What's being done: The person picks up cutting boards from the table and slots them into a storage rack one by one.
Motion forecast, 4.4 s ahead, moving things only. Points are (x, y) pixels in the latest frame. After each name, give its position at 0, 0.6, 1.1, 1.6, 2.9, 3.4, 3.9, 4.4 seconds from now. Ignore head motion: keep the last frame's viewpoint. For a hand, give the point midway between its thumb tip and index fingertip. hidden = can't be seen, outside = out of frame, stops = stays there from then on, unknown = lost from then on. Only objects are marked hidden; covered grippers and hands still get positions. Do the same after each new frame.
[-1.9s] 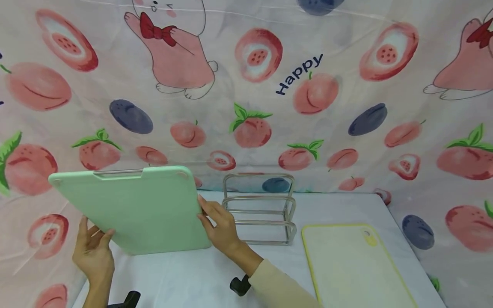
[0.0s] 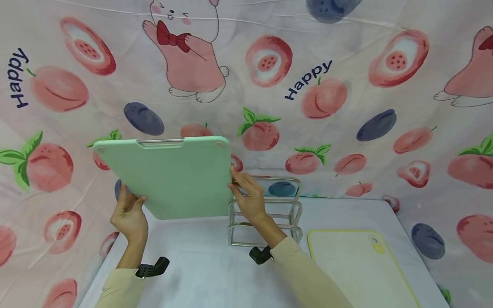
green cutting board: (177, 178) (190, 179) (196, 178) (202, 179) (216, 180) (224, 180) (230, 179) (236, 177)
left hand: (136, 188) (150, 190) (157, 192) (163, 192) (174, 192) (181, 192) (186, 191) (192, 188)
right hand: (231, 177) (242, 177) (248, 176) (253, 175) (266, 176) (274, 177) (280, 177) (285, 177)

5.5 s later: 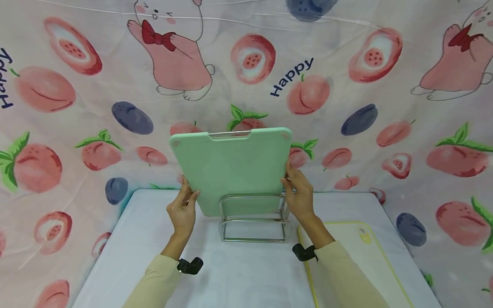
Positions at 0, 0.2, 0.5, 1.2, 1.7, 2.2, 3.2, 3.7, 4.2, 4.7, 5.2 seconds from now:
green cutting board: (236, 173) (237, 173) (241, 173) (251, 173) (258, 172) (258, 174) (258, 167) stops
left hand: (193, 185) (195, 184) (198, 184) (208, 182) (214, 182) (214, 182) (216, 174) stops
right hand: (285, 172) (287, 172) (291, 172) (300, 174) (307, 174) (307, 176) (304, 164) stops

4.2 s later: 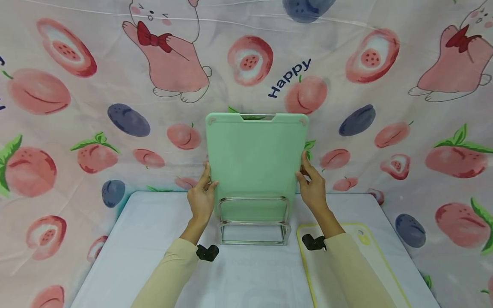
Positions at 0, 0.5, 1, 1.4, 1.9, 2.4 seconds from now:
left hand: (215, 173) (215, 172) (215, 174) (216, 175) (211, 182) (223, 198)
right hand: (301, 163) (300, 162) (301, 163) (303, 164) (308, 174) (328, 196)

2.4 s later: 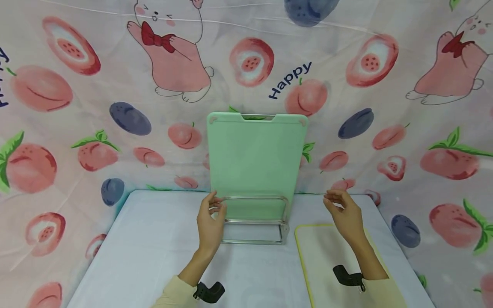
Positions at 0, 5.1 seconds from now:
left hand: (223, 197) (309, 282)

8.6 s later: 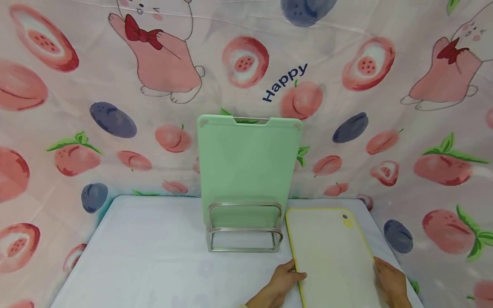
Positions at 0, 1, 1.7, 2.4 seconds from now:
white cutting board with yellow rim: (334, 261) (333, 254) (337, 248) (343, 242)
left hand: (307, 267) (302, 254) (303, 247) (306, 243)
right hand: (376, 257) (376, 248) (381, 242) (387, 235)

